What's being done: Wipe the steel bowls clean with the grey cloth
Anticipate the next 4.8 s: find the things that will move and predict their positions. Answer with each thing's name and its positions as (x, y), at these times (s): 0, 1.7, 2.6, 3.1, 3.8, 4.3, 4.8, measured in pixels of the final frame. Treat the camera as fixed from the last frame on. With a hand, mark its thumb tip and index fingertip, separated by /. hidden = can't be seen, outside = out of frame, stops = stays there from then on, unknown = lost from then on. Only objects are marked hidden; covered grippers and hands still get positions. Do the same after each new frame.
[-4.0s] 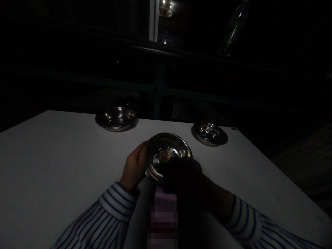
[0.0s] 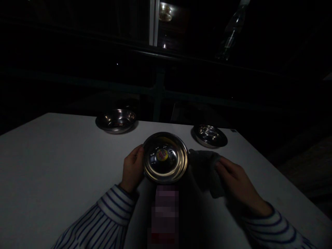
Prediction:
grey cloth: (207, 170) (188, 167) (186, 168) hidden hidden (162, 176) (153, 163)
left hand: (144, 148)/(148, 146) (147, 153)/(150, 151) (147, 151)/(150, 151) (147, 152)/(151, 151) (156, 162)/(158, 159) (149, 156)/(154, 153) (151, 156)/(154, 155)
right hand: (211, 162)/(203, 162) (182, 179)/(174, 168) (177, 183)/(171, 175) unknown

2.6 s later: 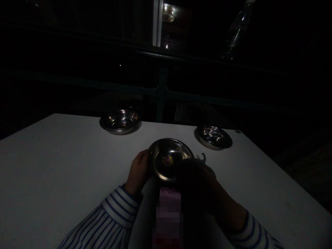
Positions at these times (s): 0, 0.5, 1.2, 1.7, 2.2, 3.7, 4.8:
grey cloth: (190, 170) hidden hidden (165, 178) (157, 164) (162, 154) (175, 184)
left hand: (150, 152)/(153, 151) (150, 153)/(154, 152) (159, 164)/(161, 160) (152, 157)/(157, 154) (154, 157)/(157, 156) (150, 153)/(157, 155) (149, 153)/(154, 150)

